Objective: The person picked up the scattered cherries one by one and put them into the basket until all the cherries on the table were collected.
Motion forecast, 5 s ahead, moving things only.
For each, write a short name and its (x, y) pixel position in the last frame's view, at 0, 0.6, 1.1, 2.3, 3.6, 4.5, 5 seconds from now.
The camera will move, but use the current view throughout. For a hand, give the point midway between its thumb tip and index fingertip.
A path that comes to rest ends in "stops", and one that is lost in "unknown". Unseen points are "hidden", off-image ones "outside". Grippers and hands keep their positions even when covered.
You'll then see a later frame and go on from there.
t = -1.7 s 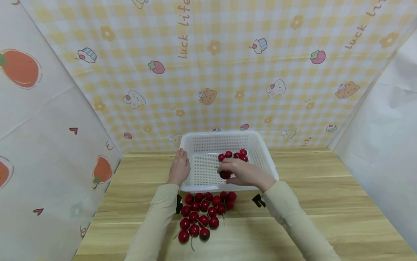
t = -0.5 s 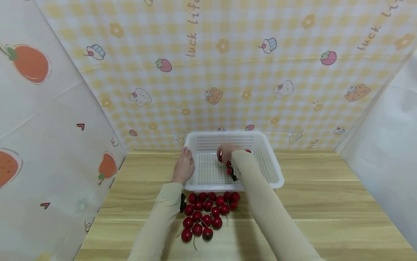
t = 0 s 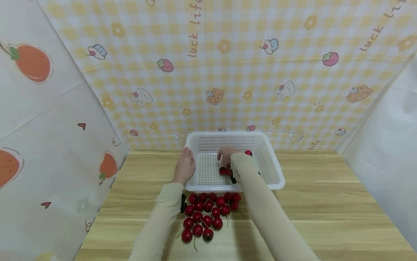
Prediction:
red cherry: (208, 234) (208, 234) (208, 234) (207, 235) (213, 233) (228, 177) (222, 143)
right hand: (219, 163) (208, 165) (215, 232) (206, 247) (209, 241) (224, 184) (219, 147)

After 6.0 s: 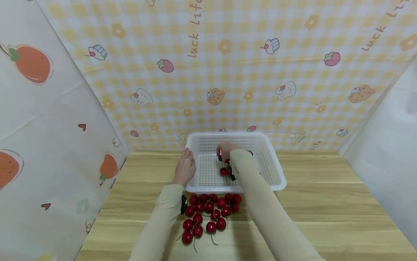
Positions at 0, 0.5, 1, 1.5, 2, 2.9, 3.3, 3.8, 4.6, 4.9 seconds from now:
red cherry: (220, 156) (221, 164) (212, 153) stops
red cherry: (221, 224) (221, 224) (221, 224) (221, 224) (221, 227) (220, 230) (222, 225) (228, 205) (219, 149) (219, 147)
right hand: (219, 160) (218, 163) (206, 157) (219, 199) (215, 234) (215, 237) (216, 231) (222, 208) (215, 153) (216, 152)

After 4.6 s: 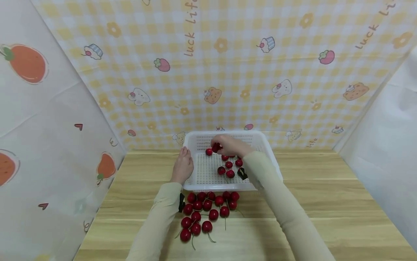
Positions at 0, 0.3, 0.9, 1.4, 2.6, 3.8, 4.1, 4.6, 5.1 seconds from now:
red cherry: (216, 147) (216, 146) (216, 155) (217, 158) (204, 157) stops
red cherry: (207, 227) (207, 227) (207, 227) (207, 227) (207, 227) (210, 231) (211, 231) (216, 221) (228, 175)
right hand: (212, 152) (213, 151) (214, 159) (214, 160) (213, 225) (206, 239) (206, 238) (213, 228) (224, 180)

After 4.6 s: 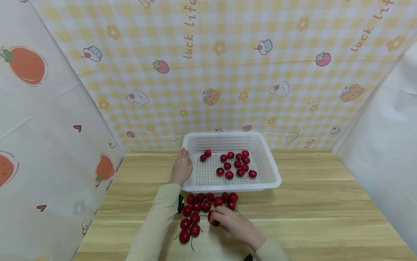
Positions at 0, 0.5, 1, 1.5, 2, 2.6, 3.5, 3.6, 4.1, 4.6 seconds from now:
red cherry: (215, 221) (226, 175) (218, 145) (214, 149) (214, 156) (215, 158) (206, 168) stops
right hand: (212, 229) (223, 181) (215, 148) (211, 153) (213, 159) (213, 161) (209, 174) (214, 188) (222, 214) (219, 218)

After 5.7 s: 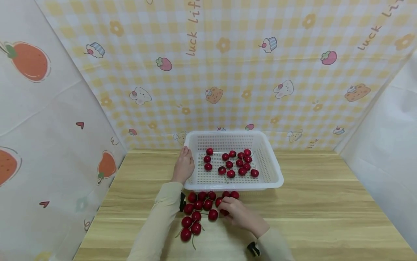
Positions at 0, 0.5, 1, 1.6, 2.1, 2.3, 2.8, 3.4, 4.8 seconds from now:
red cherry: (224, 211) (227, 184) (224, 149) (222, 146) (219, 151) (219, 152) (221, 162) stops
right hand: (219, 217) (221, 191) (218, 154) (218, 151) (216, 156) (216, 158) (215, 158) (213, 166) (230, 215)

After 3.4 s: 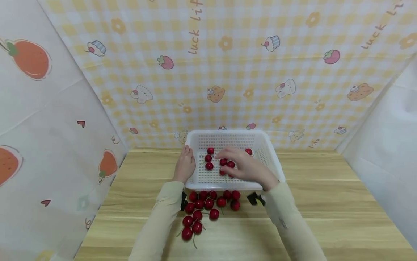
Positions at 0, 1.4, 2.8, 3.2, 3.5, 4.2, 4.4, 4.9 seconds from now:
dark red cherry: (235, 205) (234, 208) (236, 200) (237, 181) (234, 162) (218, 141) (217, 146) (215, 153)
right hand: (215, 166) (231, 214) (233, 204) (234, 187) (233, 166) (215, 144) (214, 148) (214, 156)

